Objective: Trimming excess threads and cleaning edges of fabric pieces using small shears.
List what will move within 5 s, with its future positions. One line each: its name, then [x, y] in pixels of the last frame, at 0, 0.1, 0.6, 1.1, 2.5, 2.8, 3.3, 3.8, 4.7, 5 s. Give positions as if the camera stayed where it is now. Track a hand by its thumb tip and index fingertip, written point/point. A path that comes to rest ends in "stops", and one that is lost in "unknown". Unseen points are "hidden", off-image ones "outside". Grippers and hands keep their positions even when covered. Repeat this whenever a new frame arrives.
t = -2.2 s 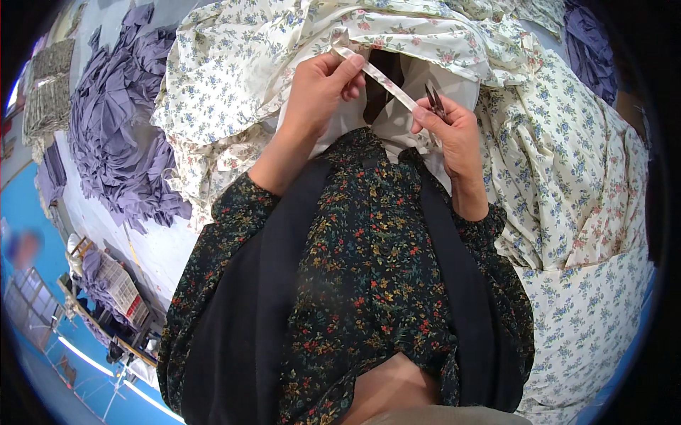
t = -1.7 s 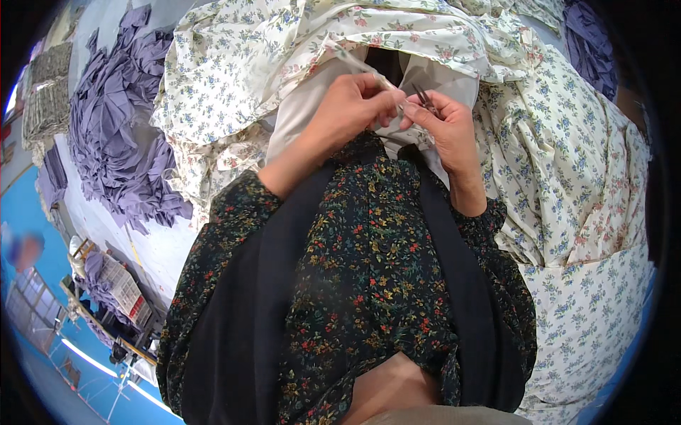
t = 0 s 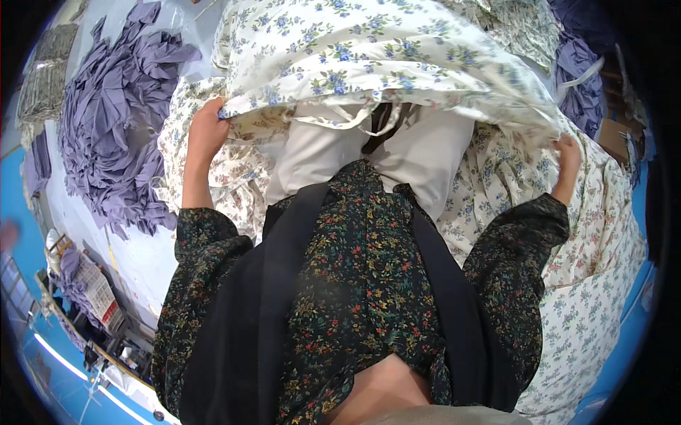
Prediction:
small black thread shears: [558, 141] [546, 138] [399, 120] [417, 141] [402, 121] [409, 118] [398, 131] [403, 130] [392, 114] [392, 117]
white floral fabric piece with ties: [372, 58] [368, 66] [370, 73] [368, 81] [372, 84] [368, 84] [368, 84] [369, 81] [364, 60] [365, 60]
left hand: [223, 116]/[228, 98] [232, 118]/[240, 97] [366, 118]/[372, 126] [385, 129]/[383, 133] [385, 140]/[382, 135] [382, 130]/[381, 138] [381, 126]/[386, 136] [382, 129]/[387, 141] [354, 78]/[363, 88] [359, 77]/[367, 89]
right hand: [566, 144]/[570, 137] [552, 141]/[561, 134] [384, 129]/[382, 133] [402, 145]/[400, 150] [391, 128]/[390, 125] [398, 133]/[395, 131] [396, 139]/[398, 132] [406, 135]/[404, 132] [389, 116]/[402, 110] [390, 120]/[401, 113]

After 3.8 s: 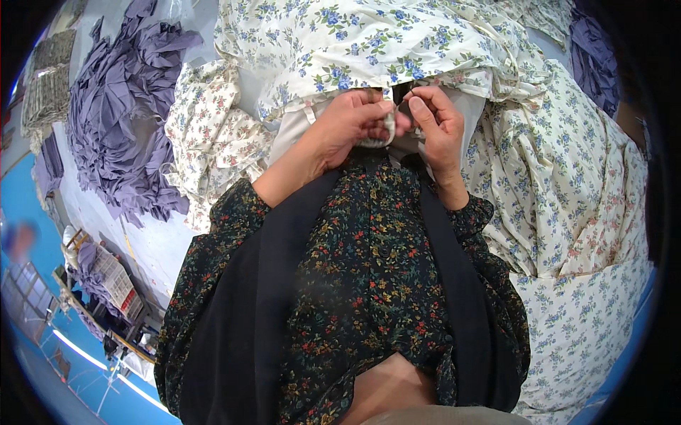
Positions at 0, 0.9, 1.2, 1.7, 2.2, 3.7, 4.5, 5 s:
small black thread shears: [411, 96] [395, 78] [395, 81] [402, 80] [417, 80] [421, 106] [440, 107] [443, 108]
white floral fabric piece with ties: [367, 45] [363, 24] [364, 23] [366, 23] [365, 40] [372, 39] stops
left hand: [387, 95]/[393, 107] [350, 42]/[362, 53] [355, 41]/[366, 53] [353, 43]/[365, 55] [383, 148]/[362, 145] [400, 96]/[402, 99] [404, 94]/[404, 93] [413, 109]/[415, 107]
right hand: [414, 101]/[411, 98] [393, 80]/[407, 73] [394, 84]/[406, 76] [400, 82]/[410, 77] [398, 91]/[391, 89] [424, 109]/[425, 103] [423, 109]/[420, 106] [432, 113]/[421, 117]

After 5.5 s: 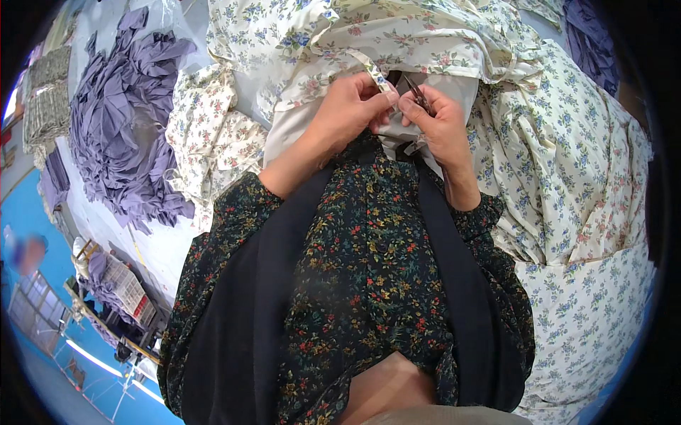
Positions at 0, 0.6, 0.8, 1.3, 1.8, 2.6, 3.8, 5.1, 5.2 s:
small black thread shears: [420, 98] [418, 104] [415, 103] [419, 105] [444, 116] [438, 94] [410, 94] [394, 81] [393, 85]
white floral fabric piece with ties: [356, 32] [359, 30] [359, 30] [360, 30] [364, 28] [358, 34] [355, 37] [338, 23] [338, 23]
left hand: [398, 95]/[391, 105] [390, 86]/[388, 81] [390, 87]/[388, 82] [395, 93]/[394, 87] [375, 61]/[380, 68] [123, 40]/outside [377, 82]/[387, 90] [366, 67]/[376, 66] [367, 67]/[375, 66]
right hand: [404, 100]/[402, 103] [422, 100]/[417, 103] [417, 101]/[417, 105] [419, 92]/[407, 111] [428, 114]/[429, 116] [421, 100]/[415, 98] [408, 94]/[417, 91] [397, 86]/[407, 76] [395, 89]/[405, 78]

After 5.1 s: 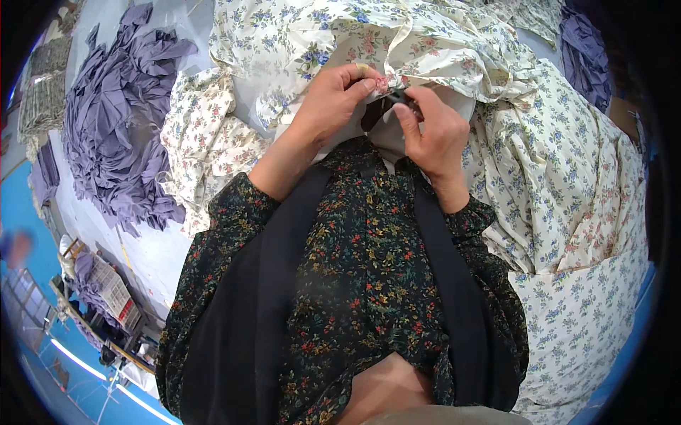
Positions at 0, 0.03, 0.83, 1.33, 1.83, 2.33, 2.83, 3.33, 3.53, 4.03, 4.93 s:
small black thread shears: [402, 98] [401, 102] [407, 103] [406, 103] [398, 103] [401, 96] [401, 97] [431, 93] [427, 97] [448, 127] [430, 94]
white floral fabric piece with ties: [351, 37] [351, 37] [352, 37] [353, 38] [351, 37] [348, 39] [349, 37] [359, 52] [357, 53] [357, 23] [356, 28]
left hand: [376, 82]/[384, 82] [376, 83]/[383, 82] [385, 85]/[387, 85] [384, 85]/[387, 86] [383, 85]/[384, 88] [384, 85]/[387, 87] [383, 85]/[386, 88] [389, 153]/[413, 157] [389, 130]/[380, 138] [363, 40]/[388, 39] [404, 93]/[383, 44]
right hand: [404, 103]/[414, 94] [402, 105]/[412, 96] [406, 109]/[416, 99] [407, 108]/[416, 99] [403, 111]/[408, 100] [404, 101]/[413, 89] [405, 103]/[412, 93] [423, 97]/[410, 107] [412, 112]/[406, 113] [431, 129]/[425, 126] [420, 95]/[415, 94]

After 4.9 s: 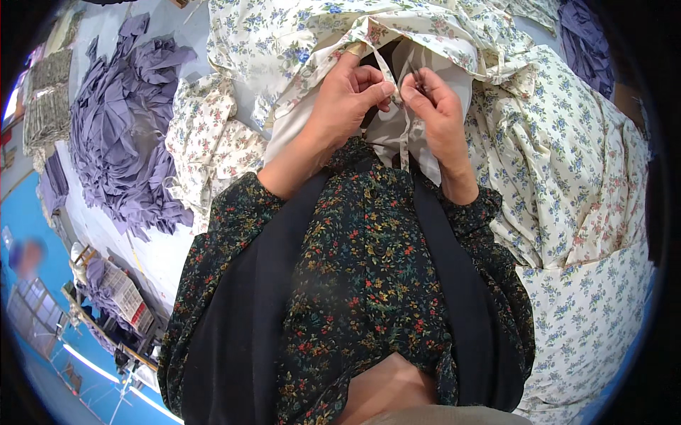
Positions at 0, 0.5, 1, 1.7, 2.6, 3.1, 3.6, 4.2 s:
small black thread shears: [419, 85] [414, 88] [420, 85] [415, 96] [434, 103] [442, 102] [424, 99] [413, 107]
left hand: [392, 86]/[369, 38] [393, 88]/[372, 46] [398, 91]/[381, 44] [391, 82]/[379, 45] [383, 74]/[386, 72] [395, 87]/[389, 96] [402, 98]/[400, 96] [392, 91]/[389, 94]
right hand: [409, 87]/[404, 86] [402, 91]/[401, 88] [406, 93]/[405, 92] [418, 97]/[415, 92] [417, 105]/[406, 107] [426, 107]/[415, 106] [419, 105]/[406, 117] [416, 106]/[418, 107]

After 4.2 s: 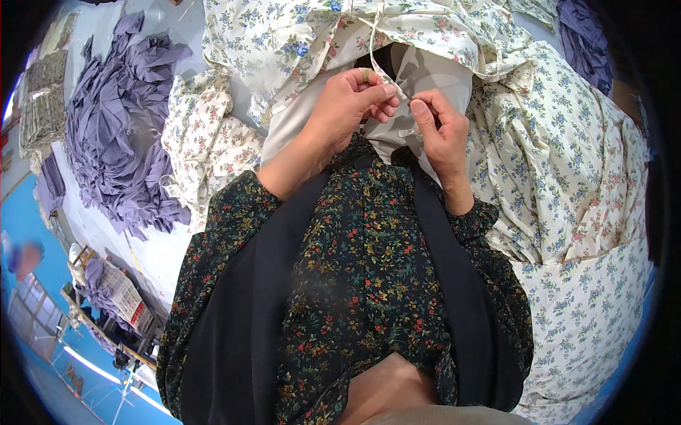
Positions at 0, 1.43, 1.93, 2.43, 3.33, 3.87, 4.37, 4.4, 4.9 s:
small black thread shears: [413, 103] [434, 26] [461, 2] outside outside outside [641, 192] [645, 206] hidden
white floral fabric piece with ties: [335, 30] [313, 22] [240, 9] [171, 79] [188, 109] stops
left hand: [392, 87]/[389, 90] [352, 119]/[339, 125] outside [126, 309]/[111, 291] [247, 140]/[248, 142] outside outside [411, 1]/outside unknown
right hand: [416, 102]/[418, 104] [438, 30]/[429, 3] outside outside outside outside [630, 183]/[626, 166] [640, 205]/[637, 188] unknown

